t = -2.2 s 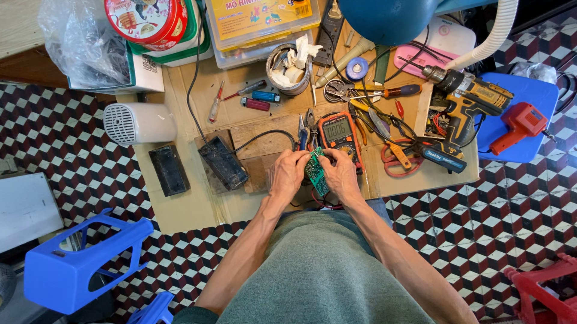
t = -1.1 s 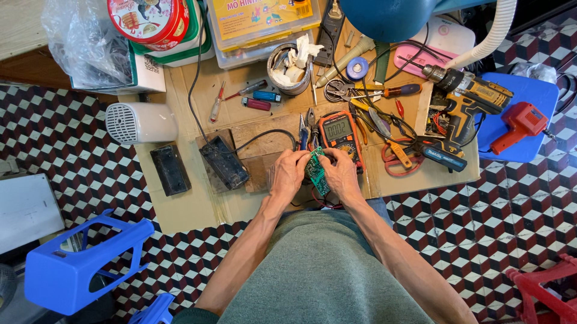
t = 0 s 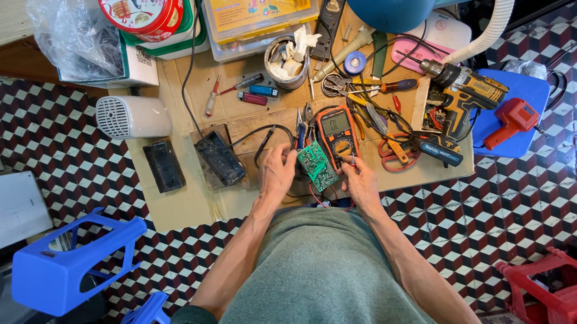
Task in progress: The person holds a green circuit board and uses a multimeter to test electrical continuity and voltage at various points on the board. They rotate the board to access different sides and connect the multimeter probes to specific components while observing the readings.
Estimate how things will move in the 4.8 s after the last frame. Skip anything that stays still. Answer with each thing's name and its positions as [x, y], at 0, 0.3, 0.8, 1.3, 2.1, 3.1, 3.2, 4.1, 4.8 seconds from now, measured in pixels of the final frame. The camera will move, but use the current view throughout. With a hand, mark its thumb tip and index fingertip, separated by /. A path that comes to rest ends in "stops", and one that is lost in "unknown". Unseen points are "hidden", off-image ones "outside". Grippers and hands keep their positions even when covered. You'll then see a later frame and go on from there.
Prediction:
green circuit board: [317, 167] [316, 166] [315, 170] [321, 132] [367, 60] [335, 71] [330, 84] [312, 82] [303, 87]
red multimeter probe: [348, 163] [351, 168] [350, 165] [349, 161] [388, 108] [356, 119] [347, 129] [340, 150] [351, 119]
left hand: [293, 154]/[285, 145] [304, 157]/[296, 147] [303, 158]/[302, 155] [299, 118]/[304, 117] [339, 60]/[341, 61] [317, 85]/[312, 85] [306, 98]/[299, 97] [301, 107]/[291, 95] [307, 122]/[295, 107]
right hand: [344, 166]/[341, 160] [340, 169]/[341, 164] [340, 169]/[340, 164] [355, 145]/[349, 151] [389, 89]/[381, 90] [342, 120]/[345, 129] [331, 128]/[335, 137] [325, 150]/[324, 140] [350, 122]/[343, 115]

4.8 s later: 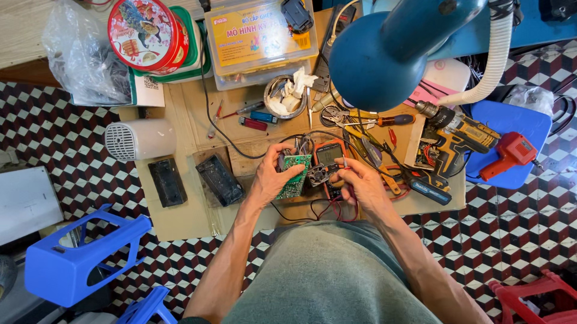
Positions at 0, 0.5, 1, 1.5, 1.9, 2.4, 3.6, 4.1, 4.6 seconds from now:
green circuit board: [293, 176] [258, 198] [241, 196] [237, 223] [237, 223] [237, 223] [279, 182] [279, 177] [279, 177]
red multimeter probe: [343, 167] [412, 171] [364, 196] [359, 209] [352, 211] [328, 213] [315, 193] [314, 199] [422, 186]
black multimeter probe: [261, 173] [261, 173] [261, 173] [261, 173] [261, 173] [261, 173] [254, 166] [249, 183] [278, 190]
black power plug: [318, 176] [301, 194] [301, 194] [302, 188] [303, 206] [318, 247] [292, 243] stops
left hand: [301, 168]/[291, 151] [284, 183]/[276, 167] [274, 173]/[263, 162] [305, 185]/[299, 187] [297, 204]/[301, 203] [312, 249]/[312, 238] [259, 167]/[250, 164] [250, 182]/[252, 178] [288, 190]/[286, 197]
right hand: [342, 171]/[336, 161] [405, 172]/[398, 155] [353, 200]/[349, 187] [349, 214]/[344, 204] [343, 215]/[337, 207] [319, 216]/[317, 222] [301, 191]/[307, 196] [298, 197]/[299, 195] [411, 184]/[407, 190]

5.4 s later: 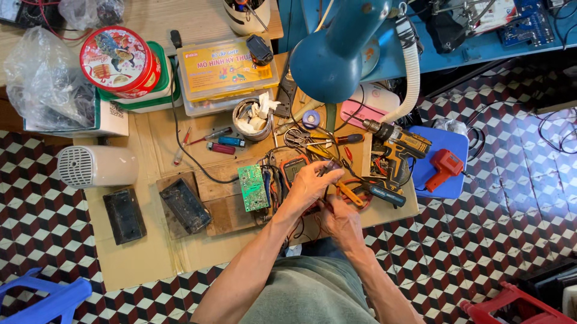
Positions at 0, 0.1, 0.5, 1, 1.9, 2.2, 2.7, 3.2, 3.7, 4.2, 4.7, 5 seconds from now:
red multimeter probe: [328, 207] [329, 212] [356, 175] [335, 220] [324, 185] [320, 181] [320, 181] [346, 184] [337, 182] [330, 175] stops
black multimeter probe: [325, 169] [319, 175] [302, 218] [284, 178] [272, 198] [270, 198] [271, 197] [242, 188] [246, 161] stops
black cable with metal tip: hidden hidden [351, 180] [312, 198] [298, 196] [295, 197] [297, 197] [345, 197] [344, 193] [340, 186] stops
left hand: [338, 173]/[333, 168] [330, 179]/[329, 172] [315, 218]/[317, 208] [306, 170]/[309, 165] [298, 195]/[302, 184] [297, 194]/[300, 185] [298, 194]/[302, 184] [247, 183]/[250, 186] [252, 167]/[250, 163] stops
right hand: [322, 205]/[326, 204] [327, 211]/[327, 211] [363, 149]/[341, 154] [325, 214]/[326, 209] [313, 164]/[305, 161] [318, 167]/[309, 161] [315, 165]/[306, 162] [344, 168]/[335, 165] [335, 169]/[326, 167] [328, 162]/[320, 160] stops

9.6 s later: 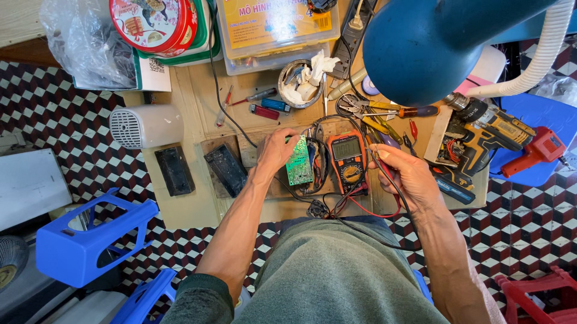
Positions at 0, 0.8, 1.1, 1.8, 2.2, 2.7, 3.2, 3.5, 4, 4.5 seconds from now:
black multimeter probe: [290, 138] [293, 137] [294, 137] [295, 137] [291, 138] [295, 137] [292, 133] [292, 136] [276, 147] [273, 151]
left hand: [298, 137]/[296, 133] [299, 139]/[297, 132] [300, 140]/[297, 133] [300, 141]/[297, 133] [299, 139]/[298, 135] [301, 150]/[303, 144] [296, 145]/[297, 137] [303, 155]/[294, 134] [293, 150]/[282, 139] [286, 148]/[282, 143]

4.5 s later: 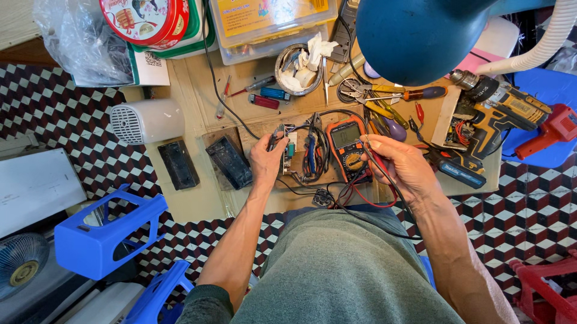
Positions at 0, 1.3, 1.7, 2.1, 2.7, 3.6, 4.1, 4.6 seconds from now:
green circuit board: [287, 151] [303, 137] [303, 138] [304, 133] [311, 131] [309, 127] stops
red multimeter probe: [377, 160] [378, 163] [379, 166] [378, 170] [376, 171] stops
black multimeter probe: [272, 142] [303, 146] [304, 153] [299, 144] [307, 142] [306, 136] stops
black cable with metal tip: [391, 181] [392, 183] [393, 187] [393, 190] [390, 190] stops
left hand: [285, 139]/[281, 135] [313, 145]/[306, 135] [314, 147]/[311, 139] [308, 139]/[307, 133] [316, 137]/[316, 136] [318, 133]/[316, 134] stops
right hand: [376, 144]/[363, 137] [376, 147]/[363, 141] [377, 153]/[365, 145] [377, 157]/[366, 149] [373, 158]/[363, 151] [370, 158]/[360, 150] stops

